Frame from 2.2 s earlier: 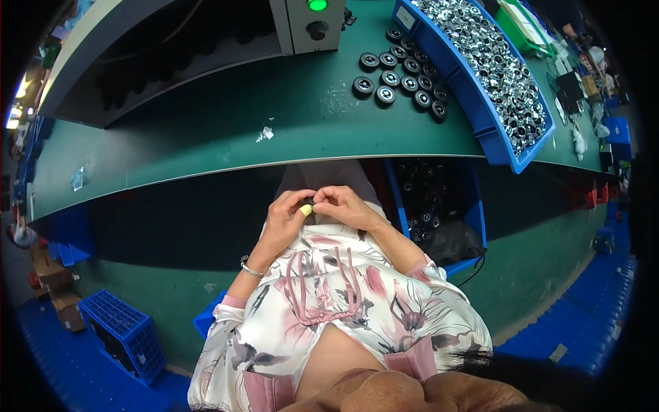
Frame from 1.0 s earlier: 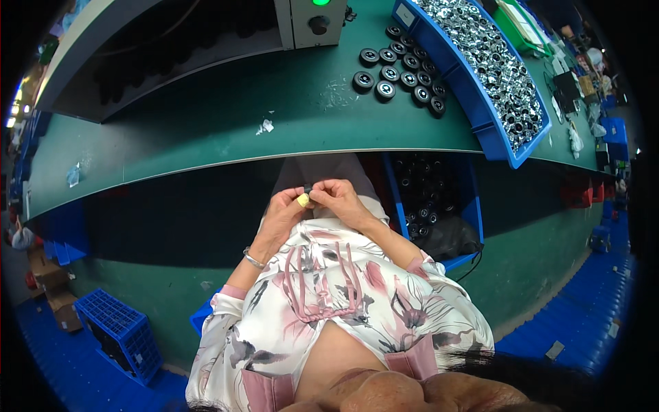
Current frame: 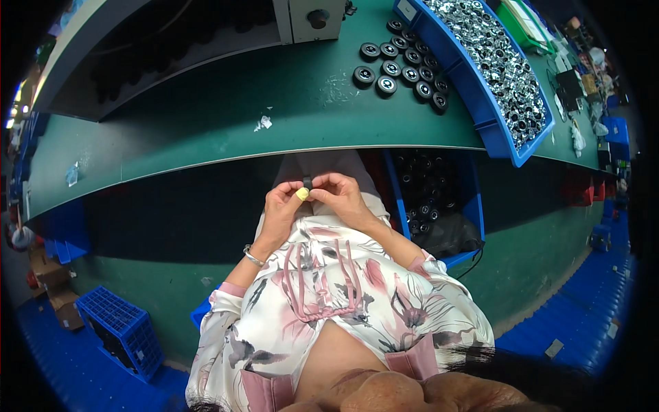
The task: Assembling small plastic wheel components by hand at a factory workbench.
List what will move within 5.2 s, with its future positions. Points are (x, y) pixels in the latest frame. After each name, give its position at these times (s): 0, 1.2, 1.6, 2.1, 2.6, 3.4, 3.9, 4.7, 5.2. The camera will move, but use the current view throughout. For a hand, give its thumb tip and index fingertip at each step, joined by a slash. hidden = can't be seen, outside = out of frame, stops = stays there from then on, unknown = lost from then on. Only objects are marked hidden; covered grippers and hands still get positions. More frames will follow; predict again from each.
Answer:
black rubber toy tire: (307, 184) (305, 186) (308, 180) (308, 184) (307, 185) (325, 183) (328, 175) (320, 177) (321, 178)
chrome wheel hub: hidden hidden hidden hidden hidden hidden (497, 77) (344, 187) (340, 184)
left hand: (304, 189)/(308, 188) (302, 182)/(308, 177) (304, 185)/(302, 182) (307, 192)/(306, 188) (302, 190)/(304, 193) (322, 184)/(327, 184) (324, 177)/(329, 177) (318, 180)/(324, 179) (315, 179)/(326, 181)
right hand: (312, 193)/(312, 187) (310, 192)/(308, 176) (317, 183)/(315, 168) (314, 184)/(312, 170) (310, 188)/(310, 177) (513, 87)/(512, 80) (499, 80)/(502, 69) (343, 198)/(346, 183) (338, 193)/(340, 178)

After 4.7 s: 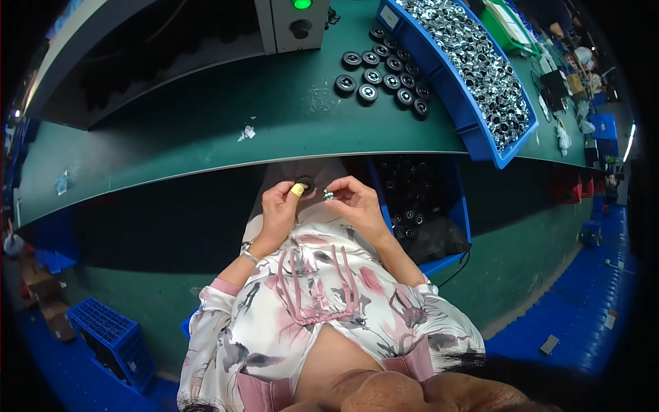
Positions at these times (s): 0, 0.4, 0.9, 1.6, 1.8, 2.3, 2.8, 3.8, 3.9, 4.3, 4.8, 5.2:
black rubber toy tire: (305, 185) (305, 186) (309, 190) (311, 194) (311, 196) (307, 192) (310, 192) (312, 193) (313, 193) stops
chrome wheel hub: (328, 195) (324, 192) (328, 197) (333, 203) (333, 205) (348, 214) hidden hidden hidden (333, 204) (328, 204) (328, 200)
left hand: (303, 188)/(308, 187) (299, 187)/(311, 189) (297, 191)/(307, 187) (294, 196)/(308, 187) (296, 198)/(307, 185) (298, 201)/(302, 183) (305, 203)/(305, 189) (310, 205)/(309, 192) (311, 205)/(311, 193) (312, 206)/(314, 206) (310, 201)/(313, 200) (311, 201)/(313, 199)
right hand: (327, 206)/(330, 191) (323, 201)/(324, 186) (329, 204)/(327, 190) (332, 208)/(327, 195) (334, 208)/(328, 199) (335, 214)/(332, 210) (318, 202)/(315, 191) (321, 202)/(322, 193) (320, 203)/(322, 194) (322, 208)/(327, 200) (317, 211)/(317, 205) (319, 208)/(320, 203)

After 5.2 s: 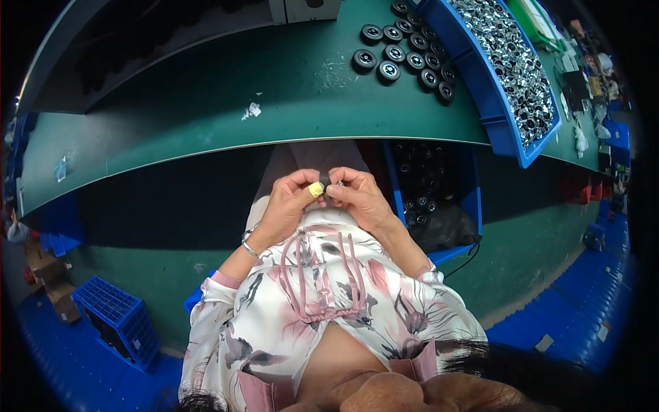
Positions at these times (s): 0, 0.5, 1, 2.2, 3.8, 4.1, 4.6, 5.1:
chrome wheel hub: (340, 184) (338, 183) (337, 184) (331, 176) (330, 179) (326, 178) stops
left hand: (321, 185)/(323, 182) (318, 182)/(322, 177) (317, 181)/(315, 171) (312, 172)/(320, 178) (324, 180)/(325, 166) (319, 176)/(322, 171) (313, 173)/(322, 176) (311, 172)/(324, 170)
right hand: (330, 193)/(331, 187) (327, 189)/(328, 181) (326, 187)/(326, 182) (321, 186)/(329, 171) (332, 184)/(336, 171) (326, 186)/(332, 176) (329, 184)/(331, 171) (329, 181)/(331, 168)

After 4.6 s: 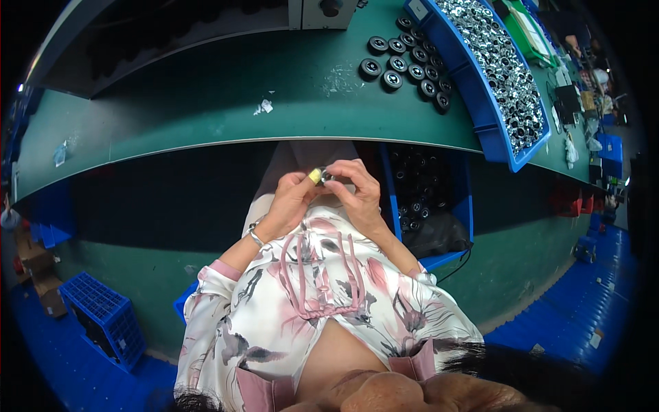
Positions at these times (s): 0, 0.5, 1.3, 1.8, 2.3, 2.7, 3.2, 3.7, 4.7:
left hand: (315, 173)/(323, 177) (313, 171)/(326, 170) (318, 182)/(319, 174) (321, 180)/(323, 178) (320, 179)/(318, 166) (307, 172)/(311, 166) (314, 173)/(324, 167) (319, 177)/(325, 174) (313, 173)/(322, 177)
right hand: (330, 183)/(332, 171) (330, 181)/(333, 168) (329, 184)/(332, 178) (328, 183)/(330, 186) (327, 176)/(327, 181) (335, 178)/(331, 165) (327, 184)/(332, 166) (330, 185)/(332, 173) (330, 183)/(331, 173)

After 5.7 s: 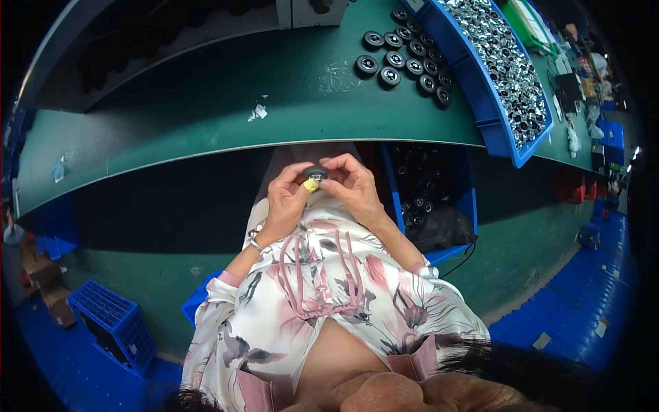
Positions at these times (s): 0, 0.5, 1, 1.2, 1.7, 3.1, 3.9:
black rubber toy tire: (316, 173) (306, 162) (308, 164) (305, 167) (301, 163) (313, 167) (316, 171)
chrome wheel hub: (316, 178) (306, 163) (308, 165) (306, 168) (301, 164) (313, 169) (317, 172)
left hand: (315, 181)/(316, 168) (304, 164)/(307, 157) (309, 167)/(314, 160) (309, 172)/(312, 164) (303, 166)/(309, 164) (312, 171)/(315, 173) (312, 178)/(309, 151)
right hand: (323, 182)/(325, 168) (312, 169)/(319, 162) (317, 170)/(317, 156) (316, 171)/(310, 161) (314, 171)/(314, 163) (324, 172)/(324, 169) (329, 167)/(322, 158)

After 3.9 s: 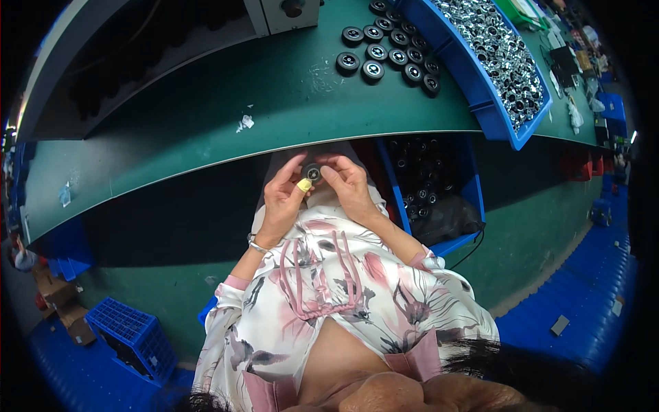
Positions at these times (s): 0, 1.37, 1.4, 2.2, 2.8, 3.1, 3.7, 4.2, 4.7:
black rubber toy tire: (312, 173) (330, 168) (328, 168) (321, 174) (316, 174) (318, 174) (315, 171) (319, 175) (326, 127)
chrome wheel hub: (313, 174) (326, 169) (325, 170) (323, 177) (316, 174) (319, 177) (316, 171) (319, 175) (323, 127)
left hand: (309, 181)/(303, 154) (318, 178)/(318, 165) (319, 177)/(318, 163) (317, 178)/(320, 171) (314, 177)/(318, 168) (314, 181)/(313, 170) (313, 182)/(317, 174) (311, 184)/(314, 165) (316, 132)/(327, 119)
right hand: (324, 168)/(318, 160) (329, 180)/(320, 157) (330, 180)/(319, 157) (329, 174)/(323, 170) (327, 176)/(323, 170) (326, 179)/(320, 163) (321, 183)/(315, 164) (322, 190)/(317, 164) (332, 143)/(325, 112)

